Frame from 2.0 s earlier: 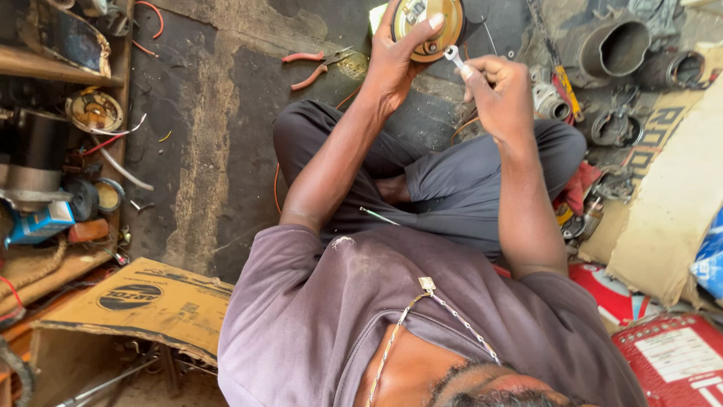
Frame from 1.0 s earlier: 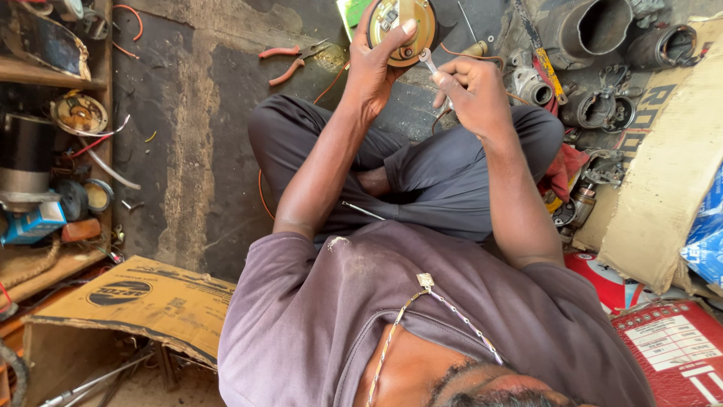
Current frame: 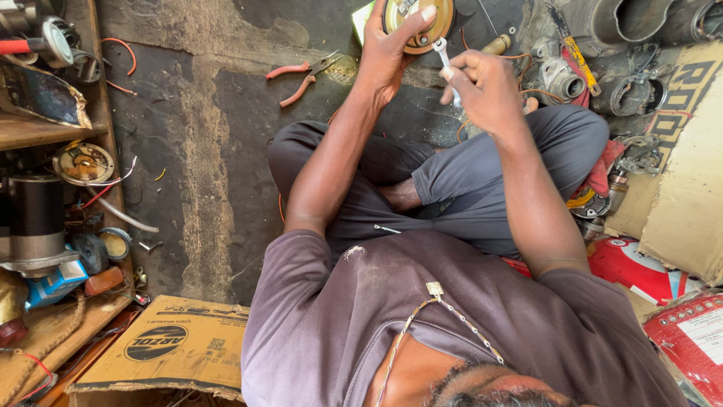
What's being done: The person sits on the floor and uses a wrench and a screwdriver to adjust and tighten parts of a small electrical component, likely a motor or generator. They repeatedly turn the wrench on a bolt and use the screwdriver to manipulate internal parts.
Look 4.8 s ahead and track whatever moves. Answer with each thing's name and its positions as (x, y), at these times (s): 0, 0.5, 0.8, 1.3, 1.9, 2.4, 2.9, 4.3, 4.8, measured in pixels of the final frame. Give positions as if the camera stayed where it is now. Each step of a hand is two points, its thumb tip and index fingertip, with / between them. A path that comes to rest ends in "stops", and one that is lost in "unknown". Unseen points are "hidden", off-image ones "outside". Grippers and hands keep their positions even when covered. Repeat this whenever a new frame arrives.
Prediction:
round brass and black vehicle horn: (419, 20) (415, 22) (419, 31) (421, 37) (432, 58) (423, 56) (435, 59) stops
small silver wrench: (448, 71) (445, 72) (458, 79) (433, 93) (451, 102) (446, 96) (457, 100) (462, 100) (452, 109)
left hand: (424, 17)/outside (418, 13)/outside (425, 25)/(419, 11) (423, 27)/(421, 20) (424, 39)/(417, 48) (413, 34)/(404, 47) (435, 44)/(429, 45) stops
right hand: (446, 72)/(444, 75) (443, 73)/(434, 74) (455, 76)/(448, 81) (429, 92)/(424, 99) (447, 101)/(439, 109) (446, 100)/(436, 105) (457, 97)/(447, 106) (462, 99)/(454, 112) (450, 106)/(443, 117)

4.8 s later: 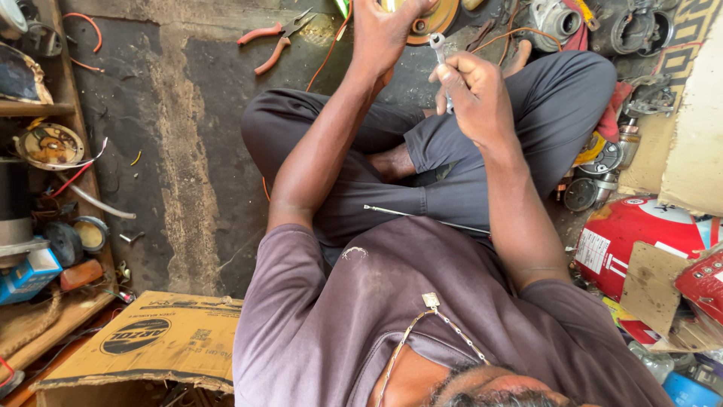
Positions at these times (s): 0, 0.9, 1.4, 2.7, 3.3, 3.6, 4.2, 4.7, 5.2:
small silver wrench: (444, 72) (441, 81) (454, 67) (435, 80) (445, 79) (438, 83) (446, 79) (441, 82) (457, 83)
left hand: outside (433, 1)/(424, 6) (430, 0)/(423, 7) (436, 4)/(423, 5) (440, 6)/(427, 5) (436, 2)/(426, 6) (434, 4)/(424, 4) (437, 4)/(426, 4) (446, 13)/(435, 3)
right hand: (442, 69)/(435, 82) (437, 70)/(430, 86) (450, 65)/(442, 83) (434, 72)/(428, 84) (441, 69)/(434, 85) (435, 73)/(429, 85) (442, 75)/(434, 90) (435, 73)/(429, 87) (454, 78)/(449, 93)

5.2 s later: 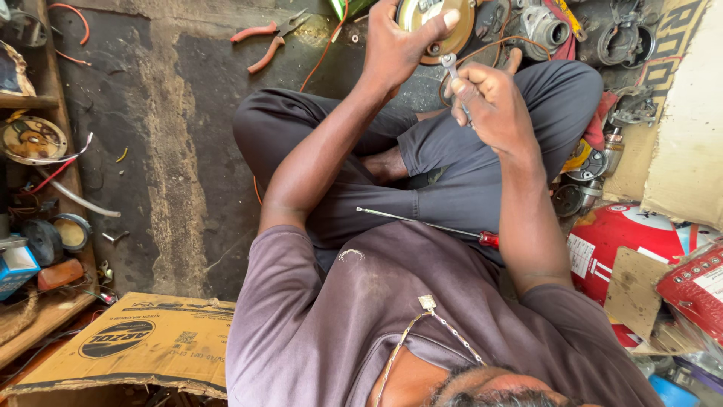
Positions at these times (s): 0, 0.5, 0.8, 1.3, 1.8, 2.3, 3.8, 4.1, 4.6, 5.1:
round brass and black vehicle horn: (436, 26) (442, 28) (421, 15) (433, 22) (418, 8) outside outside outside outside outside
small silver wrench: (459, 88) (469, 99) (462, 92) (451, 88) (450, 77) outside outside (389, 1) outside outside
left hand: (450, 19)/(439, 9) (450, 24)/(439, 11) (419, 0)/(416, 3) (443, 15)/(432, 4) (430, 11)/outside outside outside outside outside outside
right hand: (456, 83)/(451, 97) (464, 93)/(458, 106) (458, 84)/(449, 99) (446, 80)/(438, 92) (446, 75)/(439, 85) outside outside outside/(381, 2) outside outside

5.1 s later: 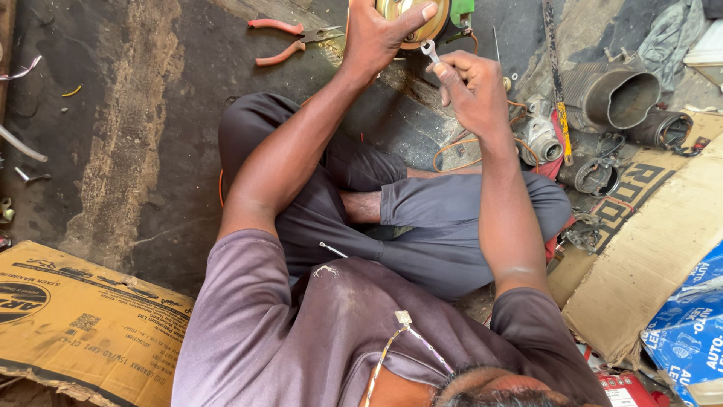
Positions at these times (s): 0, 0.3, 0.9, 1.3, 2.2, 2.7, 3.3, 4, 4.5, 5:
small silver wrench: (443, 70) (454, 64) (455, 69) (443, 67) (452, 67) (433, 81) (435, 77) (436, 75) (454, 63) (431, 80)
left hand: (429, 10)/(414, 5) (432, 14)/(415, 7) (425, 4)/(413, 9) (427, 5)/(414, 10) (426, 8)/(415, 10) (425, 6)/(414, 10) (426, 8)/(415, 18) stops
right hand: (436, 65)/(430, 73) (444, 55)/(441, 59) (452, 59)/(441, 70) (437, 61)/(431, 71) (447, 60)/(441, 69) (434, 70)/(427, 87) (432, 65)/(429, 80) (433, 67)/(429, 87) (444, 54)/(447, 61) (425, 70)/(421, 84)

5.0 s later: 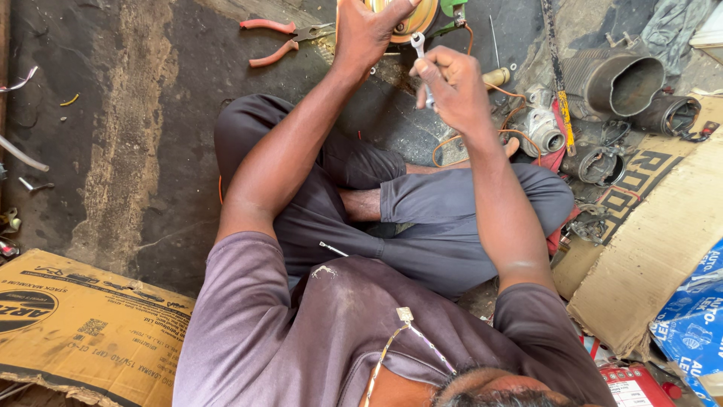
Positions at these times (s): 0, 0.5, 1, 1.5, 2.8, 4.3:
small silver wrench: (425, 71) (418, 71) (415, 77) (443, 67) (437, 65) (433, 59)
right hand: (418, 61)/(414, 76) (411, 64)/(406, 75) (410, 72)/(407, 82) (439, 58)/(435, 55) (439, 69)/(442, 58) (435, 63)/(440, 65)

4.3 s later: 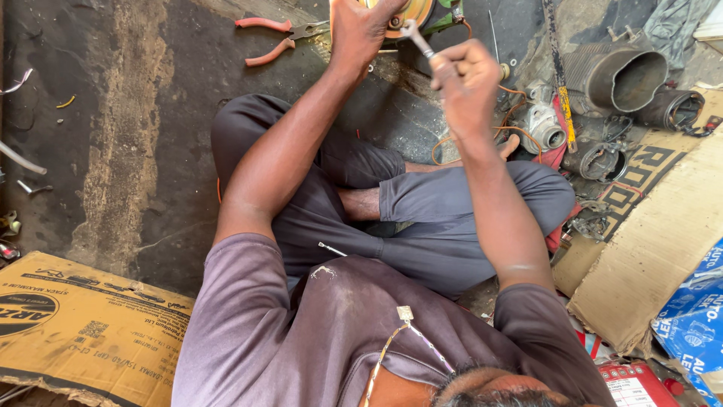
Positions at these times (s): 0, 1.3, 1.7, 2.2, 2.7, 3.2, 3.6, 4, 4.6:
small silver wrench: (432, 55) (433, 60) (442, 54) (411, 72) (446, 56) (405, 64) (433, 61) (434, 59) (415, 63)
right hand: (433, 59)/(438, 61) (431, 64)/(424, 77) (441, 55)/(435, 66) (408, 80)/(400, 92) (447, 53)/(442, 59) (400, 73)/(394, 83) (432, 64)/(425, 74) (431, 64)/(424, 70) (408, 76)/(404, 80)

